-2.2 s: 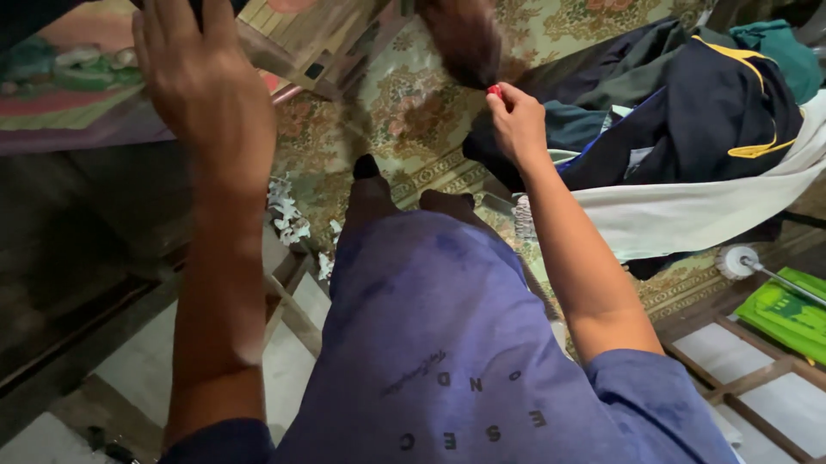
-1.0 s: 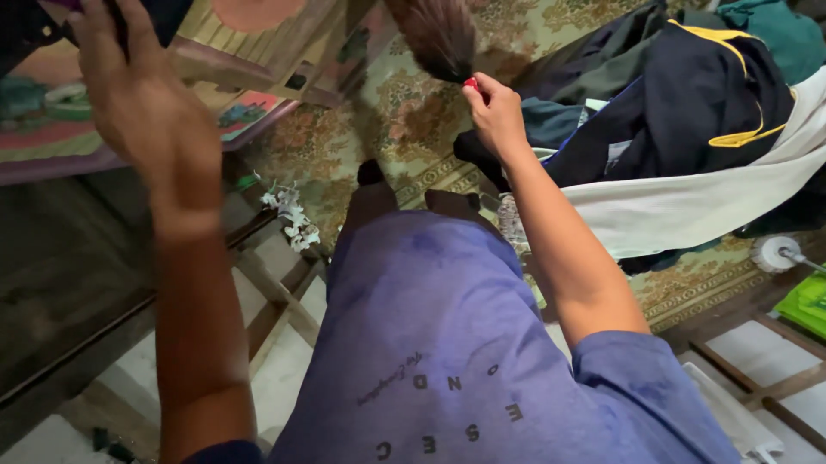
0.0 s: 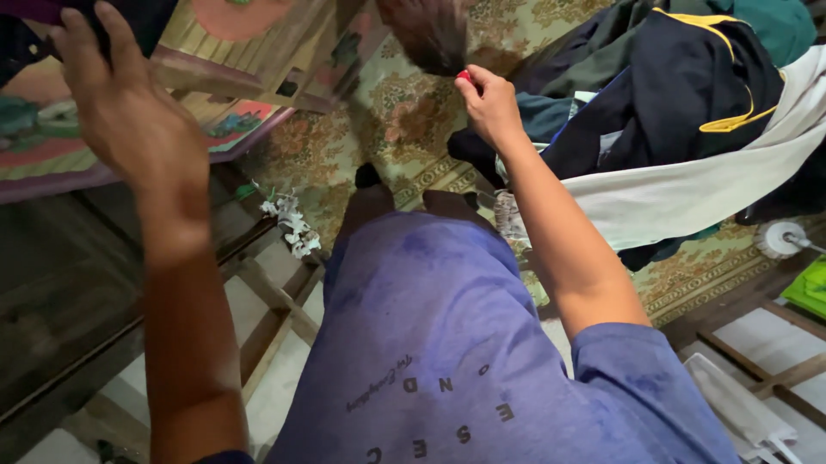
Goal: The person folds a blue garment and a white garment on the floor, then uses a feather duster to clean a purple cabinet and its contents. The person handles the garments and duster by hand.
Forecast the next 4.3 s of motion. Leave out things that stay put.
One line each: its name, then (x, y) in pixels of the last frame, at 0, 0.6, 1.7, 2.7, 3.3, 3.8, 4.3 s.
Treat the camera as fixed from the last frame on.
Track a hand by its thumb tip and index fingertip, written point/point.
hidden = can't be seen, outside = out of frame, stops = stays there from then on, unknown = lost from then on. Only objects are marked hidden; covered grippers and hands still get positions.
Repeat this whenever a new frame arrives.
brown feather duster with red handle: (423, 18) (444, 40) (440, 67) outside hidden (335, 8) outside
purple cabinet door with red picture: (256, 32) (255, 47) (312, 26) (345, 44) outside (233, 21) (422, 3)
left hand: (143, 78)/(102, 7) (126, 66)/outside (319, 123)/(273, 82) (400, 174)/(394, 140) (161, 106)/(131, 79) (147, 83)/(120, 70) (481, 194)/(487, 160)
right hand: (458, 79)/(467, 93) (457, 98)/(461, 113) (472, 138)/(471, 143) (443, 78)/(441, 18) (321, 38)/outside (448, 131)/(453, 96) (629, 178)/(640, 151)

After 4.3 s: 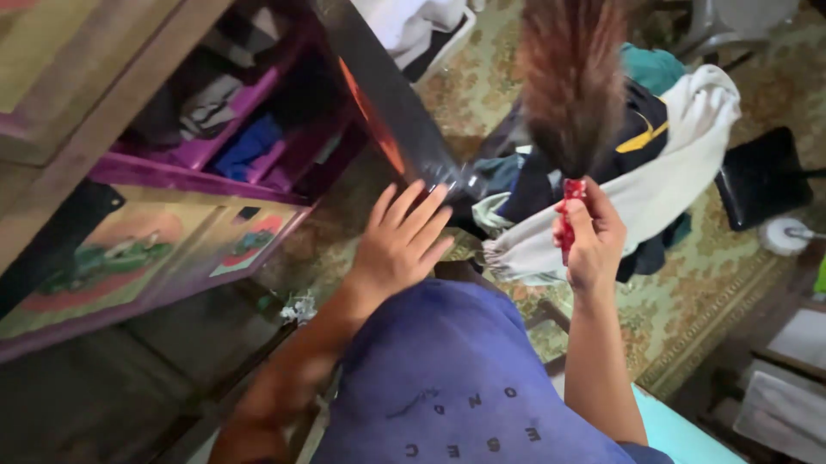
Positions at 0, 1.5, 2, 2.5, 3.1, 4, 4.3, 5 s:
brown feather duster with red handle: (573, 71) (452, 107) (535, 135) (600, 174) hidden hidden hidden (689, 316)
purple cabinet door with red picture: (381, 119) (466, 109) stops
left hand: (455, 237)/(451, 209) (361, 258)/(355, 245) (508, 248)/(506, 230) (548, 262)/(552, 249) (460, 284)/(455, 266) (332, 329)/(325, 320) (342, 330)/(337, 319) (522, 306)/(525, 291)
right hand: (571, 201)/(573, 180) (508, 187)/(513, 167) (597, 250)/(608, 225) (622, 279)/(625, 265) unknown

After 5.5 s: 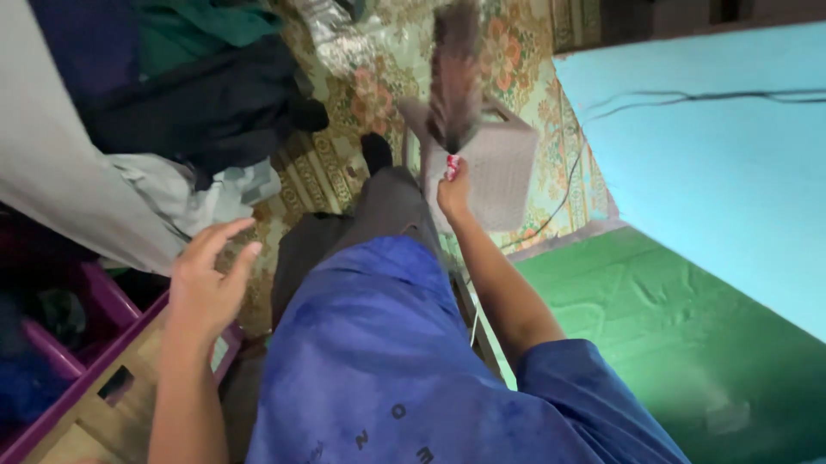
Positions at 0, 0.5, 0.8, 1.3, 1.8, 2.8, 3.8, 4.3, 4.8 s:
brown feather duster with red handle: (456, 84) outside outside outside outside outside stops
off-white pants with elastic waistband: (52, 148) (52, 148) (52, 148) (52, 148) (52, 148) outside (144, 260) (349, 188) (107, 334)
left hand: (254, 244)/(251, 222) (204, 158)/(186, 120) (83, 64)/outside (100, 23)/outside unknown
right hand: (447, 178)/(456, 156) (377, 90)/(380, 74) (371, 32)/(376, 35) outside outside outside (307, 314)/(268, 230) (492, 126)/(487, 123) (102, 360)/(113, 185)

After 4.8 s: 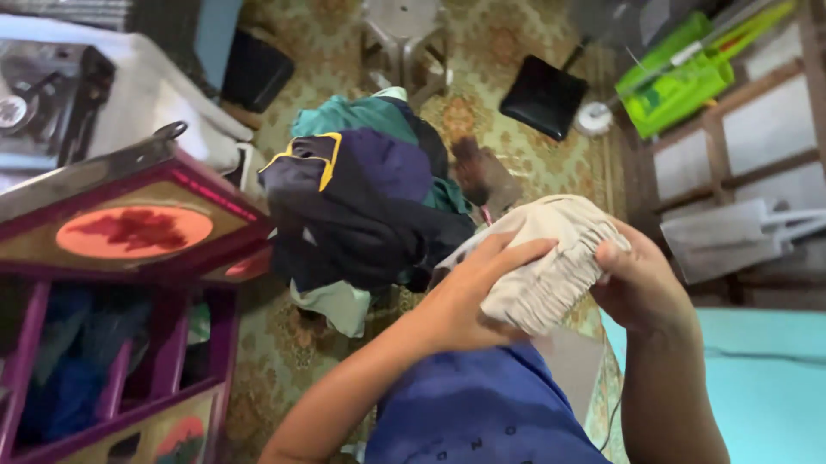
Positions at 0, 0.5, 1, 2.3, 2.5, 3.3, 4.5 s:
off-white pants with elastic waistband: (542, 264) (526, 205) (496, 164) (520, 186) (524, 185) (509, 175) (561, 140)
left hand: (535, 346)/(549, 243) (510, 196)/(508, 170) (463, 112)/(453, 105) (512, 208)/(496, 171) (548, 188)/(498, 149) (429, 169)/(420, 126) (626, 166)/(583, 53)
right hand: (600, 251)/(555, 215) (571, 197)/(555, 168) (574, 133)/(544, 96) (546, 147)/(521, 123) (567, 134)/(565, 138) (563, 154)/(513, 145) (617, 140)/(585, 120)

